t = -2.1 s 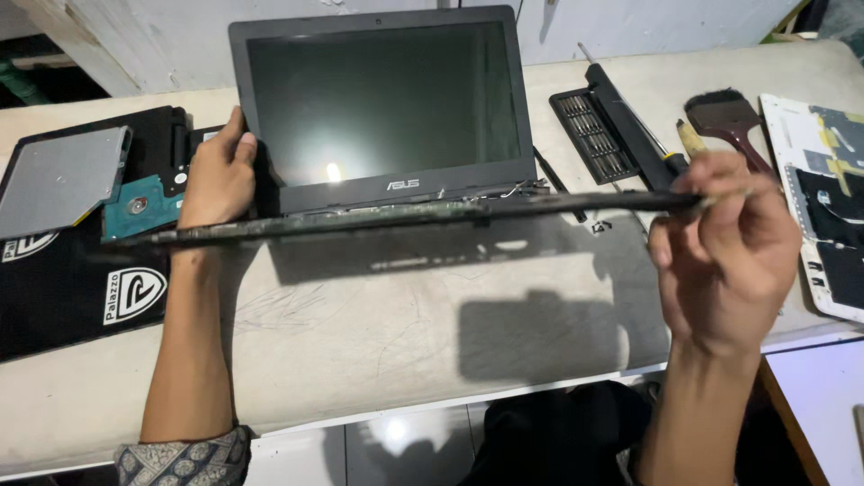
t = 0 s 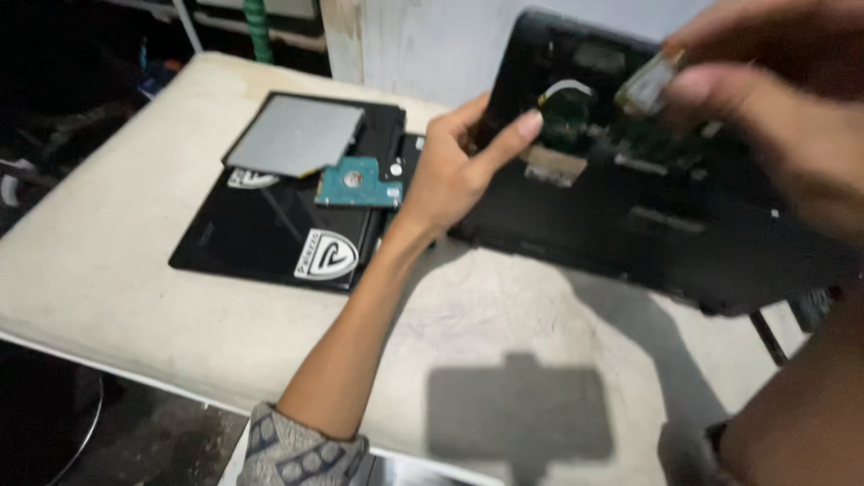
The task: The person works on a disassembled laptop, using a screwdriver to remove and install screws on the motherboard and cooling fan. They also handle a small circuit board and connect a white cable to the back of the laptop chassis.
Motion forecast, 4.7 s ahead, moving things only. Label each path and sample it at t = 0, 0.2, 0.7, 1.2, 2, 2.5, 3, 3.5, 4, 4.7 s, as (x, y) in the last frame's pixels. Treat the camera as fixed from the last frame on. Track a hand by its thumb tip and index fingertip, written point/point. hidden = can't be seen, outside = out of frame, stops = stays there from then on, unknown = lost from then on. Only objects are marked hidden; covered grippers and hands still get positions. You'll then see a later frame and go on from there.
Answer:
black ASUS laptop: (648, 175) (625, 174) (627, 183) (616, 192) (588, 180) (580, 179) (576, 180) (575, 178) (598, 166) (592, 174)
small wireless circuit card: (648, 84) (613, 120) (617, 115) (579, 133) (571, 128) (564, 127) (566, 130) (567, 131) (574, 122) (576, 119)
left hand: (532, 122)/(540, 97) (542, 132)/(542, 118) (552, 128)/(550, 115) (573, 107)/(535, 91) (549, 97)/(555, 85) (543, 129)/(554, 91) (545, 128)/(549, 86) (549, 129)/(541, 88) (558, 122)/(556, 97) (557, 116)/(551, 80)
right hand: (673, 76)/(676, 54) (635, 109)/(638, 86) (638, 111)/(640, 91) (603, 120)/(603, 121) (582, 103)/(580, 117) (576, 102)/(577, 110) (594, 117)/(583, 119) (589, 116)/(577, 119) (610, 115)/(639, 85) (597, 129)/(596, 124)

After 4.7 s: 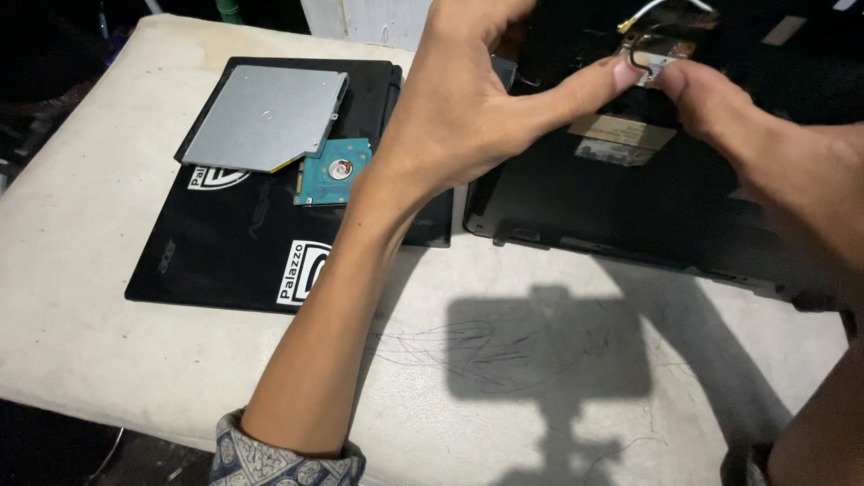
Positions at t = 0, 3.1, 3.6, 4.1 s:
black ASUS laptop: (675, 149) (644, 159) (639, 157) (669, 150)
small wireless circuit card: (652, 63) (640, 81) (636, 78) (647, 72)
left hand: (631, 64)/(623, 2) (621, 69)/(598, 35) (625, 81)/(612, 24) (628, 78)/(618, 15)

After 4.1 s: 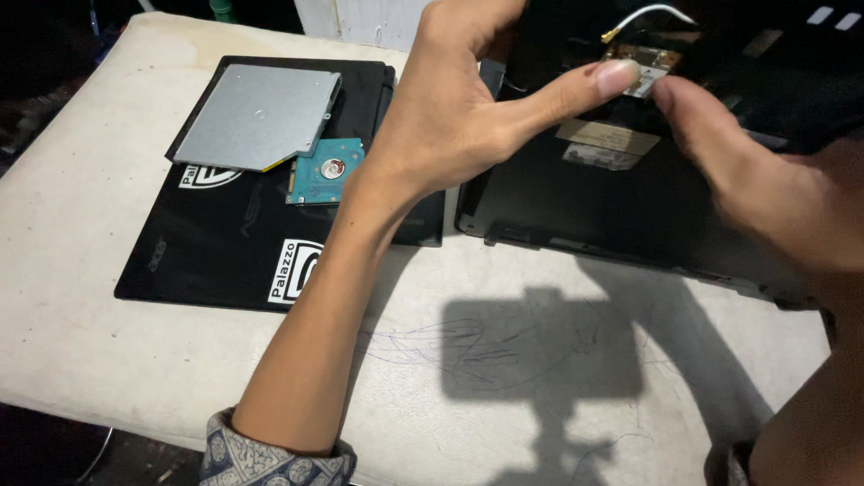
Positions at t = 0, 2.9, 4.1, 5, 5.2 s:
black ASUS laptop: (661, 149) (670, 148) (707, 148) (652, 145) (675, 144)
small wireless circuit card: (641, 72) (623, 81) (607, 80) stops
left hand: (622, 76)/(613, 14) (599, 95)/(594, 48) outside (387, 26)/outside (412, 5)/outside

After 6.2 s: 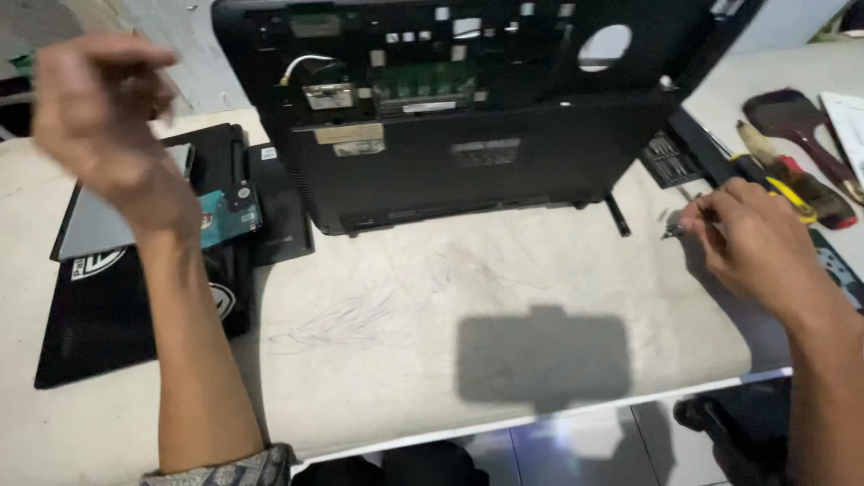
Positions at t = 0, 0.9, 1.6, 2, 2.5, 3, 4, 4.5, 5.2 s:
tiny screw: hidden (634, 387) hidden hidden hidden (709, 273) (602, 328) (604, 334) (589, 325)
left hand: (86, 86)/(155, 70) (631, 396)/(635, 380) (599, 371)/(604, 379) (616, 357)/(617, 356) (679, 224)/(672, 230) (708, 286)/(710, 274) (599, 337)/(600, 330) (598, 341)/(604, 342) (582, 331)/(590, 337)
right hand: (697, 224)/(695, 221) (640, 373)/(644, 378) (706, 270)/(702, 257) (695, 238)/(695, 235) (734, 233)/(731, 231) (724, 262)/(722, 261) (753, 287)/(757, 270) (751, 256)/(756, 240) outside

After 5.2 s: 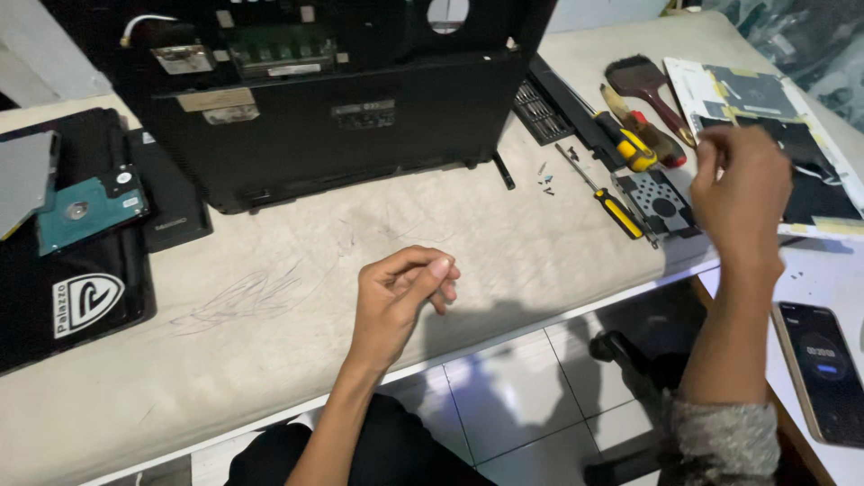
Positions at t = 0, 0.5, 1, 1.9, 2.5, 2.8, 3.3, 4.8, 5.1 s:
red and black screwdriver: (655, 139) (655, 137) (728, 134) (558, 328) (571, 335) (581, 336) (586, 343) (421, 94) (405, 110)
tiny screw: (452, 259) (455, 262) (438, 271) (406, 289) (433, 294) (431, 300) (443, 307) (220, 14) (246, 24)
left hand: (445, 265)/(456, 270) (448, 268)/(457, 270) (431, 269)/(439, 269) (403, 293)/(410, 290) (428, 301)/(434, 296) (429, 308)/(437, 298) (436, 310)/(451, 304) (135, 62)/outside (187, 82)/outside
right hand: (706, 149)/(697, 141) (669, 161)/(658, 124) (767, 159)/(745, 143) (570, 347)/(580, 315) (580, 355)/(576, 330) (621, 362)/(590, 338) (629, 371)/(596, 351) (419, 107)/(433, 81) (405, 129)/(416, 101)

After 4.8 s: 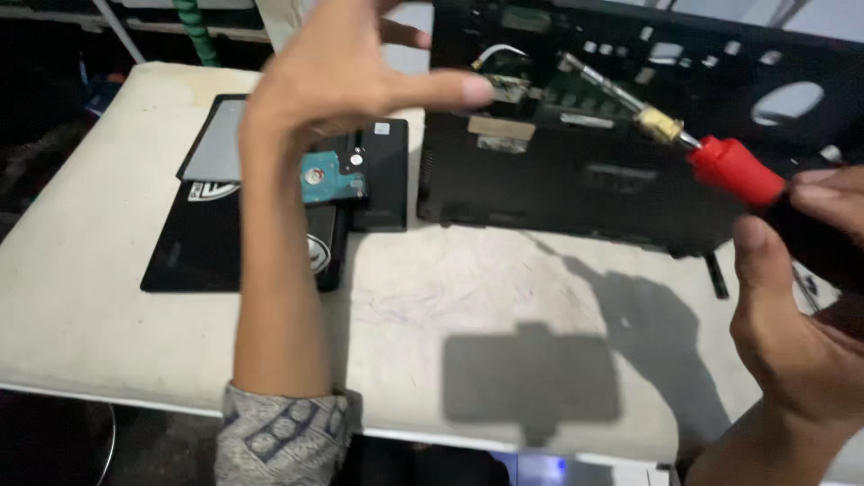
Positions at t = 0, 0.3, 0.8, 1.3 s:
black ASUS laptop: (621, 135) (602, 135) (593, 137) (584, 138)
red and black screwdriver: (769, 200) (716, 204) (684, 208) (666, 206)
tiny screw: (564, 58) (565, 68) (550, 78) (541, 80)
left hand: (486, 89)/outside (504, 113)/(473, 6) (510, 93)/(489, 27) (504, 91)/(490, 35)
right hand: (759, 213)/(802, 192) (707, 223)/(737, 198) (676, 223)/(701, 208) (658, 221)/(683, 207)

